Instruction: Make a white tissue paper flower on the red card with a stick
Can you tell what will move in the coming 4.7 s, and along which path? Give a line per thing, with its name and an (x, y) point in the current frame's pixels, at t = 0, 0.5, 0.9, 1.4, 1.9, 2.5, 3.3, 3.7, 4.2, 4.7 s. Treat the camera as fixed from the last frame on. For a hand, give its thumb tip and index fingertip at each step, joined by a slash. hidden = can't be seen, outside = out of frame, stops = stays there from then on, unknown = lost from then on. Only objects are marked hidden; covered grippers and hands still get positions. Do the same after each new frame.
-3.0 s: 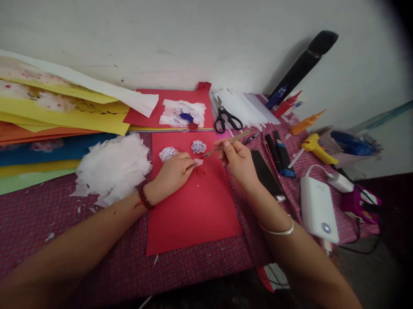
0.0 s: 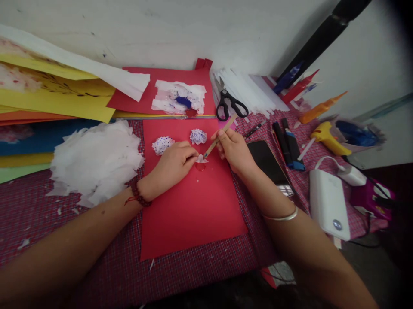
thin wooden stick: (219, 136) (228, 137) (222, 137) (234, 136) (227, 137) (227, 136) (233, 138) (227, 140) (224, 141) (239, 136)
right hand: (217, 125)/(214, 138) (225, 129)/(220, 143) (219, 131)/(214, 143) (232, 127)/(224, 139) (222, 132)/(218, 143) (222, 132)/(218, 143) (226, 136)/(221, 144) (219, 140)/(215, 147) (216, 141)/(213, 148) (232, 133)/(228, 139)

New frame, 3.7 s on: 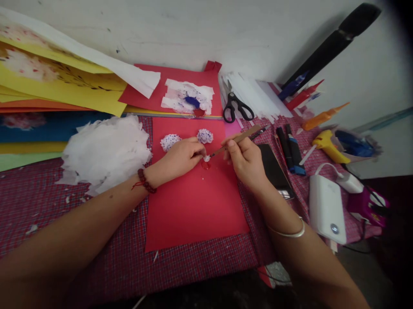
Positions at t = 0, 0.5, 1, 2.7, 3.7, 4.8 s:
thin wooden stick: (236, 141) (232, 141) (247, 137) (248, 141) (245, 147) (173, 205)
right hand: (228, 140)/(222, 146) (225, 140)/(220, 147) (241, 134)/(235, 140) (244, 134)/(242, 140) (242, 135)/(236, 142) (153, 217)/(162, 212)

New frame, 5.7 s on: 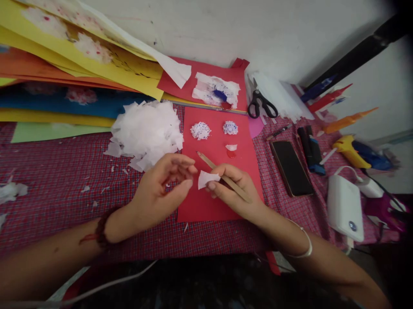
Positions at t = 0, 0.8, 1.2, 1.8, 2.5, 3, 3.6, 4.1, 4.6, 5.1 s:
thin wooden stick: (223, 177) (219, 177) (215, 177) (218, 175) (295, 147) (299, 144) (290, 148) (285, 147) (277, 146) (274, 144)
small white tissue piece: (207, 179) (200, 184) (199, 185) (200, 180) (200, 137) (253, 143) (241, 149) (241, 151) (239, 151) (237, 150)
left hand: (192, 179)/(198, 170) (199, 184)/(196, 185) (197, 184)/(195, 188) (197, 180)/(196, 177) (197, 146)/(194, 153) (252, 146)/(244, 151) (239, 149)/(234, 153) (236, 148)/(235, 152) stops
right hand: (207, 185)/(211, 184) (203, 185)/(204, 185) (203, 186)/(203, 186) (205, 182)/(207, 182) (273, 148)/(268, 144) (292, 137)/(279, 137) (293, 138)/(266, 149) (290, 137)/(262, 149) (281, 135)/(256, 148) (275, 133)/(253, 147)

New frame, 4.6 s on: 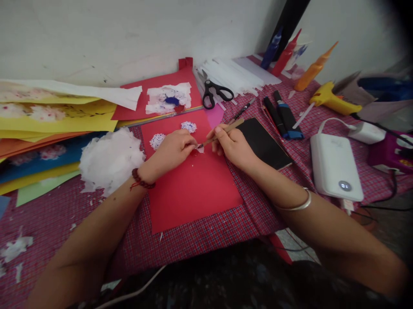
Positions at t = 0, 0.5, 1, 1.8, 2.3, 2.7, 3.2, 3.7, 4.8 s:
small white tissue piece: (200, 149) (198, 148) (196, 147) (192, 146) stops
left hand: (194, 146)/(196, 150) (194, 146)/(194, 152) (189, 145)/(191, 152) (184, 143)/(194, 144) (185, 144)/(195, 148) (183, 144)/(194, 145) (185, 146)/(195, 148) (145, 132)/(154, 128) (159, 159)/(155, 157)
right hand: (213, 124)/(208, 141) (209, 123)/(205, 141) (215, 120)/(211, 140) (207, 124)/(205, 142) (214, 119)/(210, 136) (207, 125)/(206, 140) (211, 122)/(210, 137) (218, 122)/(215, 133) (220, 122)/(216, 134)

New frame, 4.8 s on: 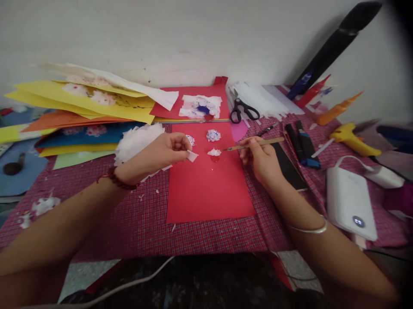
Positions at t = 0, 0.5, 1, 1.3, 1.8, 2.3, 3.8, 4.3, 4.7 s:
thin wooden stick: (254, 145) (252, 145) (248, 149) (247, 151) (247, 150) (235, 155) (239, 150) (235, 149) (251, 146)
small white tissue piece: (192, 156) (205, 160) (205, 159) (205, 160) (210, 157) (212, 157) (214, 156) stops
left hand: (192, 155)/(189, 153) (204, 157)/(205, 161) (202, 156)/(205, 157) (204, 158)/(204, 161) (206, 155)/(209, 157) (209, 154)/(213, 156) (205, 156)/(211, 158) (207, 156)/(213, 157) (169, 136)/(173, 137)
right hand: (250, 136)/(242, 145) (248, 138)/(239, 147) (243, 142)/(235, 151) (240, 144)/(232, 153) (241, 144)/(233, 151) (227, 152)/(221, 157) (233, 144)/(228, 155) (231, 142)/(227, 152) (248, 140)/(239, 149)

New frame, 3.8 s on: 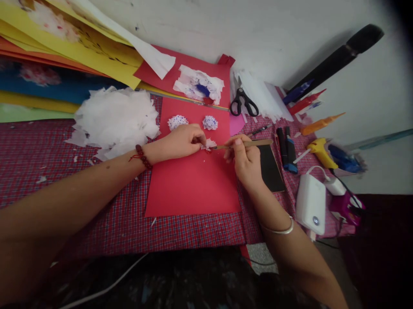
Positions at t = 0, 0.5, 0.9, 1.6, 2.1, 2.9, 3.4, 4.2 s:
thin wooden stick: (240, 145) (235, 143) (253, 143) (252, 145) (245, 144) (246, 143) (240, 142) (242, 140)
small white tissue piece: hidden hidden hidden (161, 152) (210, 140) (200, 139) (200, 140) (207, 147)
left hand: (198, 144)/(204, 147) (200, 145)/(205, 147) (160, 110)/(165, 114) (152, 148)/(155, 154) (204, 137)/(202, 139) (195, 137)/(194, 139) (195, 139)/(194, 138) (205, 141)/(207, 143)
right hand: (236, 137)/(226, 148) (233, 135)/(224, 145) (251, 136)/(238, 144) (248, 136)/(237, 145) (243, 134)/(231, 147) (244, 133)/(232, 145) (237, 133)/(227, 143) (238, 133)/(229, 142)

